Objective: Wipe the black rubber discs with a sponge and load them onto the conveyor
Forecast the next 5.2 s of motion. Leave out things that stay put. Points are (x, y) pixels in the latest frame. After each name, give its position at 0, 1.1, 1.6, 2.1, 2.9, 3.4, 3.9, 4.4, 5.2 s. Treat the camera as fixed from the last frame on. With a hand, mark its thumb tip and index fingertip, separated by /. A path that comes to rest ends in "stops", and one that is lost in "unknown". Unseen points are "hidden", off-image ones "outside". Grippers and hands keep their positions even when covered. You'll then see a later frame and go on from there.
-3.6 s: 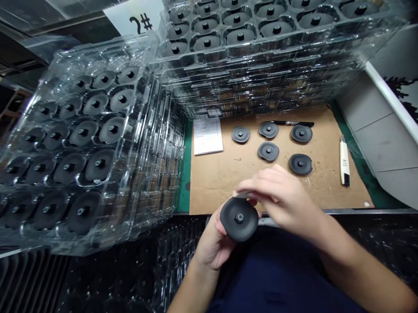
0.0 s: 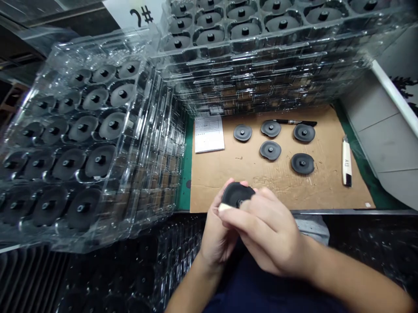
black rubber disc: (238, 199) (235, 203) (225, 198) (227, 198) (244, 208) (240, 206) (237, 204) (233, 203) (235, 208)
cream wedge sponge: (225, 208) (261, 192) (263, 183) (255, 191) (256, 184) hidden hidden hidden hidden
left hand: (239, 208)/(234, 182) (233, 219)/(228, 184) (223, 207)/(219, 181) (210, 205)/(226, 181) (231, 214)/(243, 187) unknown
right hand: (243, 224)/(225, 211) (269, 202)/(256, 188) (260, 183)/(251, 180) (255, 194)/(247, 187) (263, 196)/(248, 186) (241, 208)/(225, 206) (241, 198)/(225, 199) (252, 206)/(245, 205) (257, 204)/(250, 200)

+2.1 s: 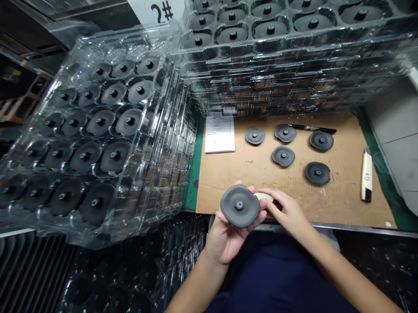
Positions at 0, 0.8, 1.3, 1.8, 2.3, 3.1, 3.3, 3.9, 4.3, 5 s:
black rubber disc: (239, 205) (257, 217) (253, 215) (249, 213) (246, 211) (247, 217) (243, 212) (243, 208) (239, 206) (247, 207)
cream wedge sponge: (264, 198) (270, 193) hidden hidden hidden hidden (284, 204) (290, 207) (243, 199) (269, 206)
left hand: (222, 212)/(238, 187) (245, 224)/(255, 194) unknown
right hand: (265, 201)/(256, 193) (277, 207)/(262, 194) (257, 220)/(238, 215) (256, 208)/(239, 207) (261, 214)/(253, 211) (267, 213)/(259, 207) (283, 213)/(274, 199) (288, 211)/(280, 196) (263, 211)/(245, 201) (274, 218)/(266, 196)

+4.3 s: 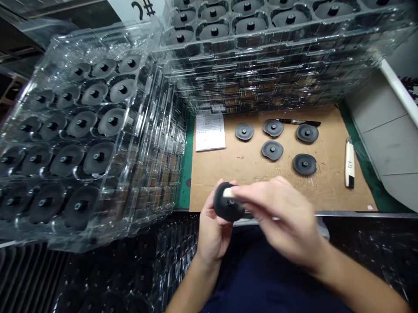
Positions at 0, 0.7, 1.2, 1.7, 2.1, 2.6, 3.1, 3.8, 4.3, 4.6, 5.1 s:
black rubber disc: (229, 202) (236, 201) (238, 205) (238, 210) (239, 213) (243, 214) (238, 210) (232, 209) (236, 207) (227, 201) (229, 200)
cream wedge sponge: (230, 193) (254, 198) (246, 215) (237, 204) (255, 194) (261, 183) (248, 184) (245, 185) (251, 191) (255, 195) (225, 195)
left hand: (236, 212)/(222, 185) (236, 211)/(229, 184) (242, 219)/(236, 184) unknown
right hand: (250, 203)/(232, 195) (260, 209)/(251, 189) (259, 225)/(243, 217) (252, 204)/(234, 206) (258, 192)/(250, 189) (268, 194)/(254, 182) (252, 183)/(240, 182) (263, 187)/(254, 185) (242, 193)/(236, 183) (255, 194)/(252, 192) (228, 199)/(215, 195)

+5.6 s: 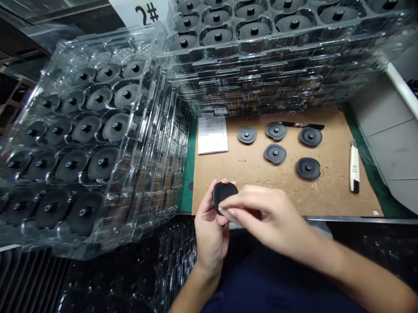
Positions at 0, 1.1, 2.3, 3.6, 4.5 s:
black rubber disc: (225, 197) (236, 209) (248, 226) (233, 201) (228, 200)
cream wedge sponge: (229, 214) (218, 191) (250, 189) stops
cream and black utility knife: (354, 168) (354, 168) (354, 168) (277, 214) (319, 191)
left hand: (232, 211)/(219, 182) (221, 214)/(234, 194) (261, 239)/(224, 213) (248, 208)/(209, 191) (248, 207)/(203, 188)
right hand: (229, 201)/(215, 200) (238, 192)/(223, 193) (296, 186)/(287, 178) (284, 228)/(270, 209) (314, 194)/(309, 178)

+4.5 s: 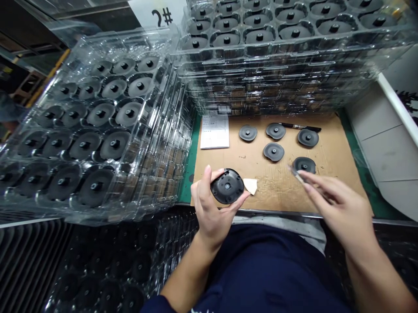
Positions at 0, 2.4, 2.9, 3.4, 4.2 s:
cream and black utility knife: (313, 190) (335, 177) stops
black rubber disc: hidden hidden hidden outside (293, 258)
right hand: (308, 188)/(303, 174) (309, 166)/(298, 170) outside (398, 162)/(391, 118) (277, 243)/(269, 214)

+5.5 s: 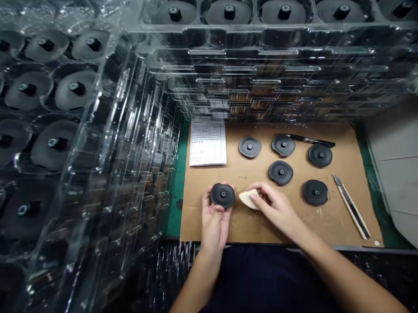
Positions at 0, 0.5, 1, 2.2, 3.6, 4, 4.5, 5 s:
cream wedge sponge: (249, 198) (230, 210) (233, 181) (254, 199) (258, 270) (273, 220) (270, 226) (267, 259)
black rubber disc: (223, 195) (223, 193) (222, 194) (254, 216) hidden (295, 280) (267, 238) (265, 246)
left hand: (221, 204)/(212, 189) (224, 203)/(214, 189) (223, 203)/(214, 188) (245, 220)/(239, 191) unknown
right hand: (251, 198)/(245, 195) (236, 198)/(228, 197) (236, 185)/(229, 183) (270, 214)/(258, 203) (308, 284)/(281, 280) (278, 220)/(270, 210) (280, 225)/(267, 219) (274, 260)/(255, 251)

